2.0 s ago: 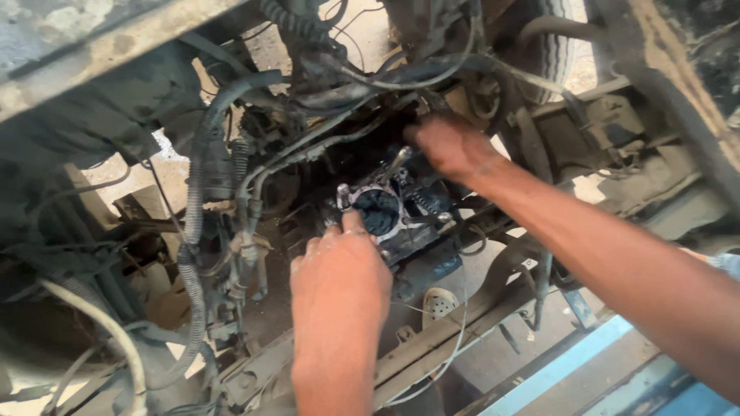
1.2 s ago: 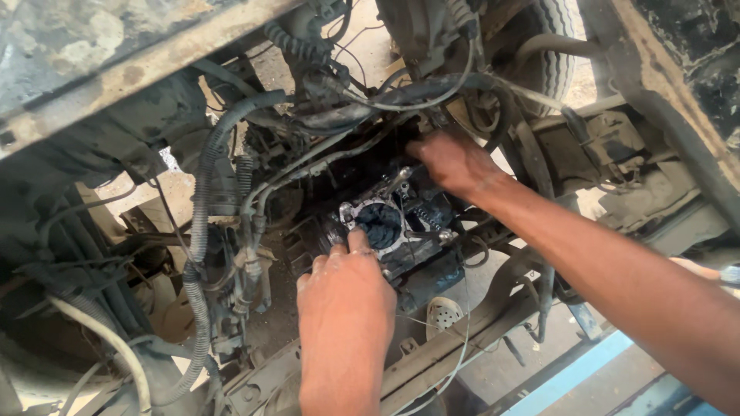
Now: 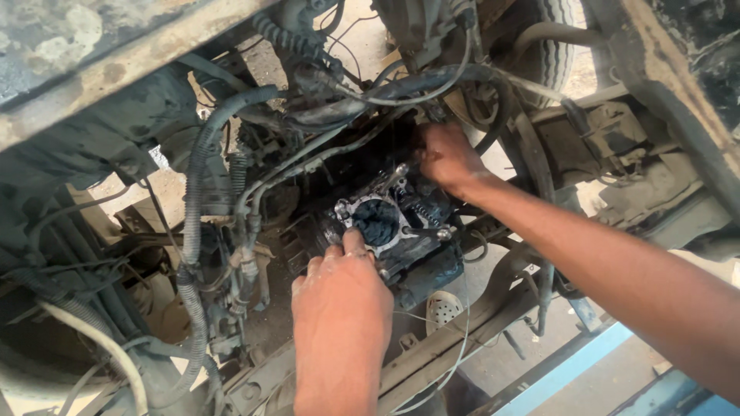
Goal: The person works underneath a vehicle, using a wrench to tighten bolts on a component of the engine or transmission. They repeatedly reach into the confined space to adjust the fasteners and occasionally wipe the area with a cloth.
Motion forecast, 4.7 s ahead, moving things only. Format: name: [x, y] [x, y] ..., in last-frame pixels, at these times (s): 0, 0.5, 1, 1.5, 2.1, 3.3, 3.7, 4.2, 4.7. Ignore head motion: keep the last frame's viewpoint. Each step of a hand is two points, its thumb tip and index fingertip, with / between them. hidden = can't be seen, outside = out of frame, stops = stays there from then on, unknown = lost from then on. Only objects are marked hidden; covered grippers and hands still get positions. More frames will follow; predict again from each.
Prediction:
left hand: [363, 263]/[350, 239] [358, 277]/[351, 244] [362, 279]/[355, 248] [364, 266]/[349, 252] [359, 270]/[349, 248] [364, 273]/[353, 253] [360, 278]/[353, 251] [361, 274]/[353, 251] [366, 274]/[353, 254]
right hand: [420, 151]/[417, 143] [425, 162]/[422, 157] [414, 166]/[417, 166] [414, 160]/[414, 157] [410, 159]/[409, 156] [424, 159]/[421, 152] [415, 159]/[417, 156] [412, 160]/[425, 162] [413, 168]/[415, 166]

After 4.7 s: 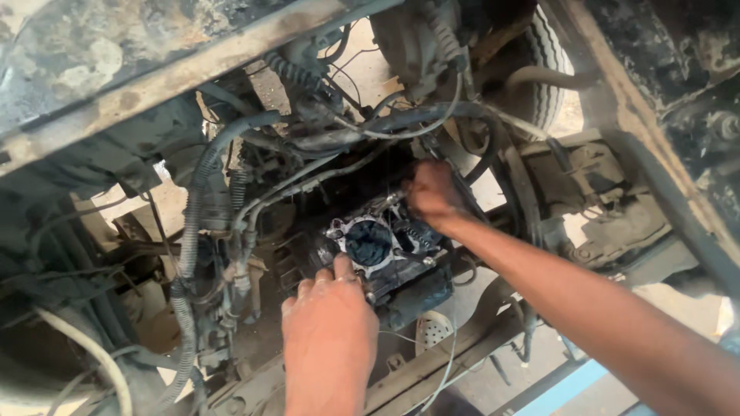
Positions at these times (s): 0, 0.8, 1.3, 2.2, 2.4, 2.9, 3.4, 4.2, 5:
left hand: [353, 290]/[342, 270] [347, 298]/[336, 265] [342, 291]/[337, 268] [343, 288]/[337, 273] [339, 291]/[335, 268] [342, 285]/[338, 271] [344, 287]/[339, 272] [330, 225]/[316, 236] [398, 191]/[382, 188]
right hand: [406, 187]/[408, 185] [402, 183]/[393, 178] [396, 179]/[390, 171] [400, 176]/[389, 168] [401, 185]/[386, 171] [400, 187]/[394, 175] [393, 194]/[386, 181] [393, 198]/[388, 177] [390, 185]/[392, 177]

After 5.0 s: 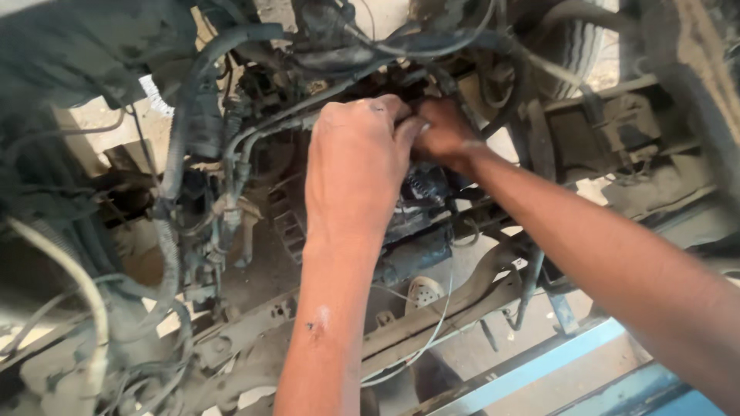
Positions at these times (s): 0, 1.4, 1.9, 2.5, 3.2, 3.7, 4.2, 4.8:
small flat metal scraper blade: hidden [492, 97] [446, 112] [492, 13] hidden hidden hidden hidden
left hand: [418, 121]/[401, 117] [63, 303]/outside outside outside [309, 133]/[313, 121] [120, 170]/[150, 155] [204, 152]/[205, 133] [96, 179]/[116, 167]
right hand: [403, 136]/[404, 129] [525, 95]/[520, 81] [463, 115]/[474, 104] [522, 7]/[507, 11] [378, 206]/[359, 172] [285, 235]/[238, 188] outside [333, 100]/[324, 115]

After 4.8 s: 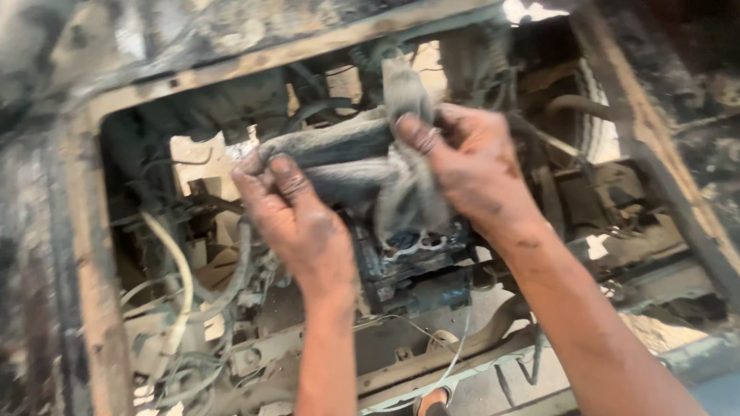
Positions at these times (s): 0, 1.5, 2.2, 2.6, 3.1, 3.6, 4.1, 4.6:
grey cloth rag: [376, 162] [239, 284] [320, 218] [334, 213] [324, 263] [352, 299] [332, 260] [451, 298]
left hand: [280, 157]/[283, 154] [271, 192]/[256, 193] [265, 194]/[258, 199] [264, 197]/[258, 198] [271, 213]/[255, 213] [278, 218]/[261, 215] [277, 215]/[261, 213] [271, 212]/[256, 211]
right hand: [410, 130]/[401, 139] [318, 277]/[298, 265] [335, 254]/[344, 230] [337, 256]/[340, 228] [371, 267]/[363, 238] [382, 304]/[372, 294] [360, 263]/[341, 255] [450, 286]/[447, 288]

